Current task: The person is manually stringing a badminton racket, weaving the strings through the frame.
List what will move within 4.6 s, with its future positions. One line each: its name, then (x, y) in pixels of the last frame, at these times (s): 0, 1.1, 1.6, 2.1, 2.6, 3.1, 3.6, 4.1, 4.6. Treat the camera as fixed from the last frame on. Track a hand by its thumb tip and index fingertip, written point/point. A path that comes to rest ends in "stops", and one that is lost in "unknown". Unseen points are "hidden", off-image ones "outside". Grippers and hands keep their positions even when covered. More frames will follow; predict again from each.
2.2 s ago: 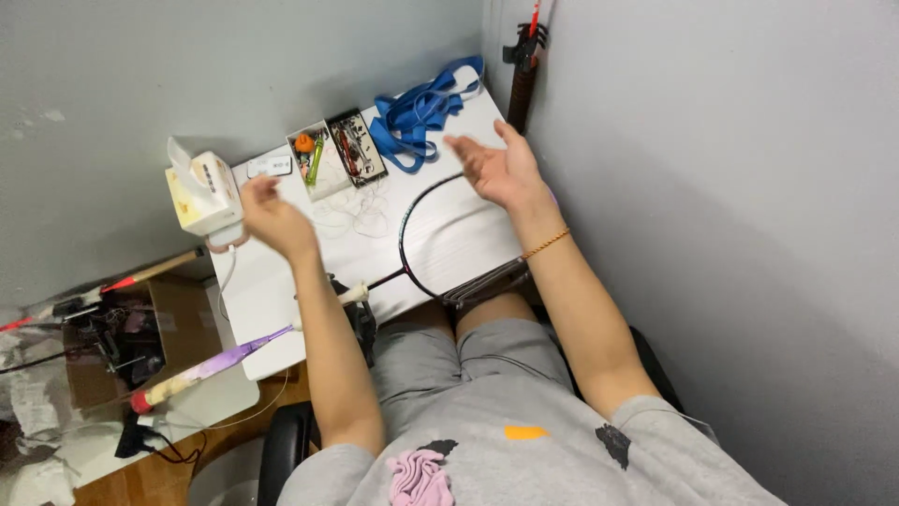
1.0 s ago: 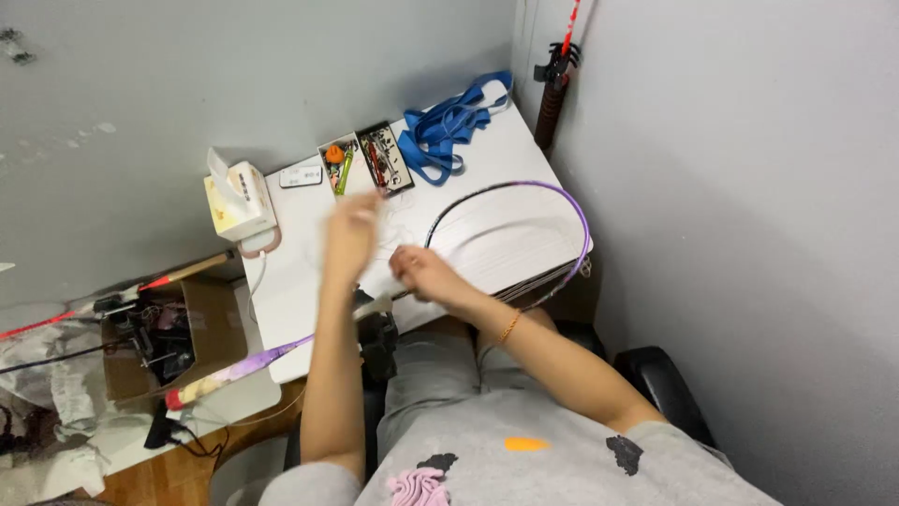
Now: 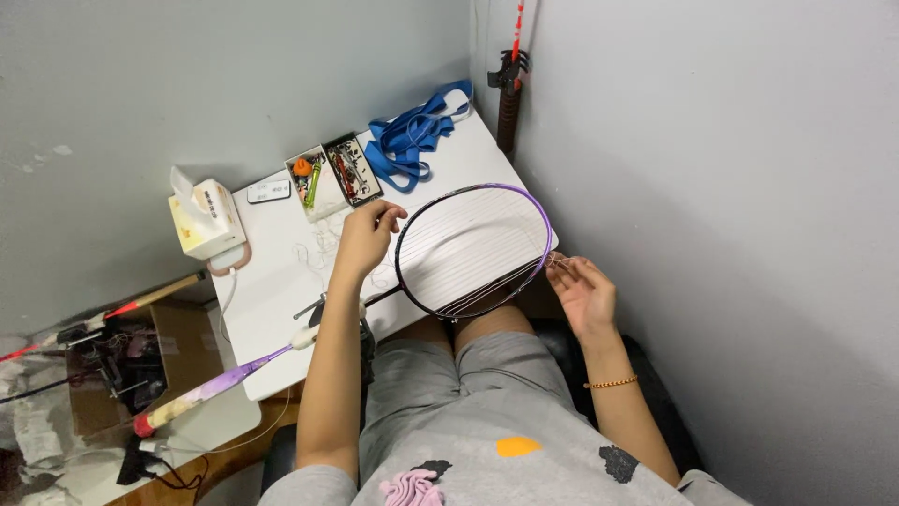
thin white racket string: (326, 250) (380, 259) (380, 259) (354, 238) (341, 236) (368, 230) (368, 220) stops
left hand: (395, 210)/(402, 215) (392, 211)/(399, 219) (384, 202)/(394, 213) (254, 205)/(263, 198) (231, 180)/(236, 149) (469, 178)/(476, 178) (485, 173)/(488, 173) (488, 178)/(488, 180) (484, 172)/(486, 181)
right hand: (579, 258)/(574, 261) (602, 257)/(595, 272) (607, 283)/(594, 301) (534, 218)/(543, 203) (495, 133)/(493, 141) (525, 131)/(519, 142) (514, 137)/(510, 145) stops

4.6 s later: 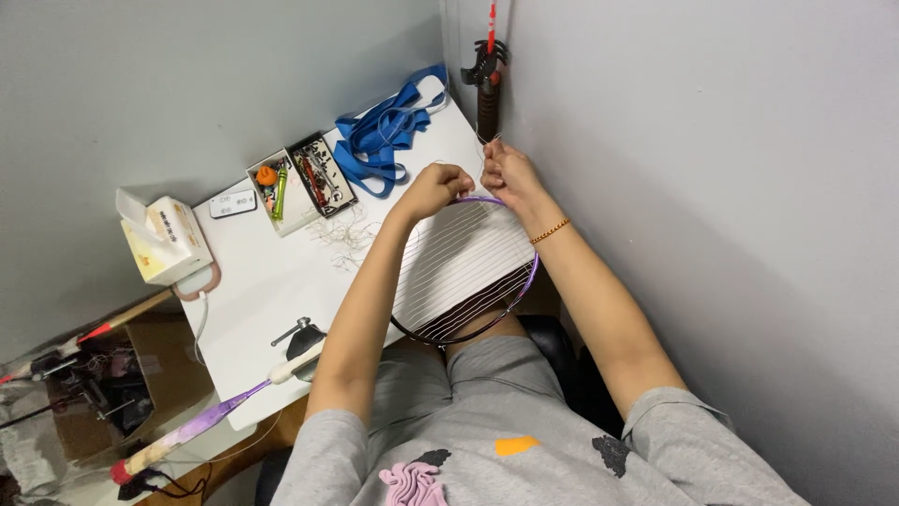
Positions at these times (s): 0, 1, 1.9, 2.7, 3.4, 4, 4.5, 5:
thin white racket string: (346, 238) (345, 239) (357, 239) (466, 240) (460, 224) (457, 227) (455, 227) (452, 221)
left hand: (467, 179)/(470, 188) (474, 195)/(478, 200) (470, 212)/(473, 208) (493, 274)/(495, 268) (517, 296)/(507, 287) stops
right hand: (494, 141)/(491, 151) (495, 141)/(492, 152) (497, 142)/(491, 155) (510, 265)/(513, 260) (530, 274)/(527, 275) stops

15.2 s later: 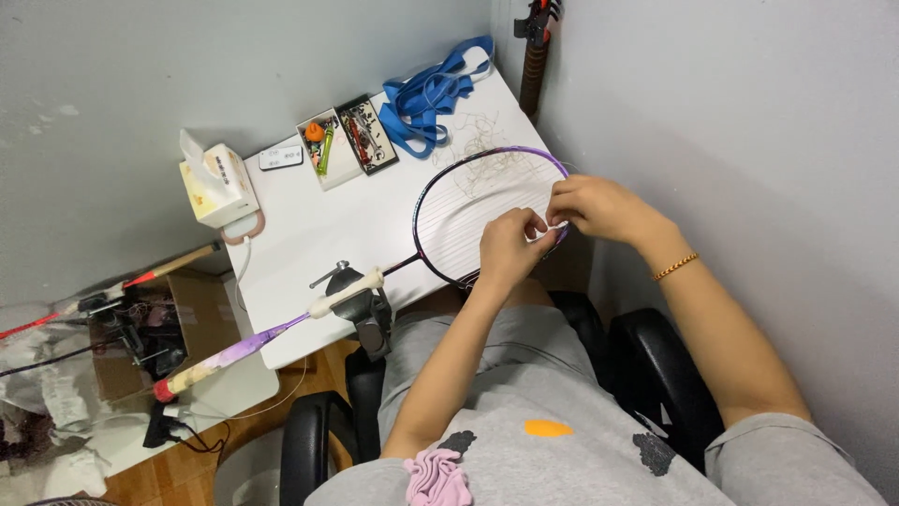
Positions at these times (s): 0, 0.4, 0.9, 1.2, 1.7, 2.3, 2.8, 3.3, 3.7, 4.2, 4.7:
thin white racket string: (486, 160) (487, 160) (484, 162) (485, 160) (486, 159) (490, 162) (487, 165) (488, 164) (488, 171) (488, 181) (493, 180)
left hand: (558, 231)/(537, 233) (557, 231)/(538, 233) (558, 231)/(537, 234) (556, 234)/(538, 235) (552, 236)/(538, 236) (553, 235)/(540, 233) (553, 238)/(537, 237) (571, 259)/(569, 248) (566, 240)/(566, 237) (525, 269)/(549, 271) (516, 271)/(518, 279)
right hand: (559, 220)/(556, 219) (561, 222)/(557, 221) (560, 223)/(558, 224) (561, 223)/(561, 224) (561, 223)/(561, 223) (561, 222)/(564, 224) (564, 229)/(564, 229) (575, 229)/(562, 227) (589, 216)/(577, 203) (581, 234)/(546, 245) (498, 426)/(504, 432)

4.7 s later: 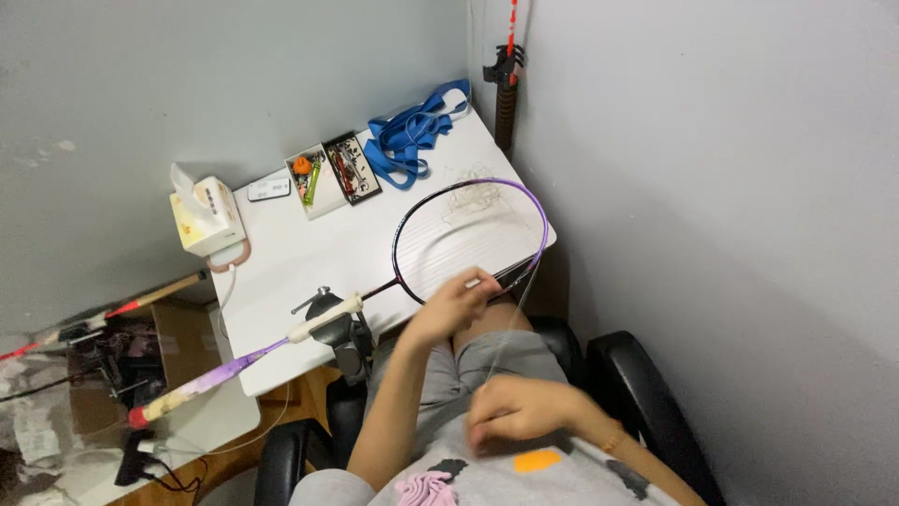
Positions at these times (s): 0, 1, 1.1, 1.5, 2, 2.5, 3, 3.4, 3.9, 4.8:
thin white racket string: (475, 205) (484, 199) (488, 201) (493, 201) (510, 315) (500, 321) (482, 314) (506, 314) (513, 324) (495, 331)
left hand: (496, 291)/(499, 298) (515, 357)/(513, 366) (478, 321)/(487, 317) (348, 303)/(371, 322) (484, 348)/(493, 355) (471, 359)/(463, 368) (463, 359)/(449, 351) (456, 309)/(472, 322) (398, 354)/(395, 378) (438, 385)/(445, 388)
right hand: (478, 440)/(484, 447) (456, 439)/(425, 456) (462, 400)/(438, 402) (545, 272)/(524, 255) (460, 440)/(435, 457) (569, 264)/(529, 262) (540, 288)/(545, 295) (511, 399)/(494, 414) (577, 262)/(544, 255) (538, 299)/(538, 288)

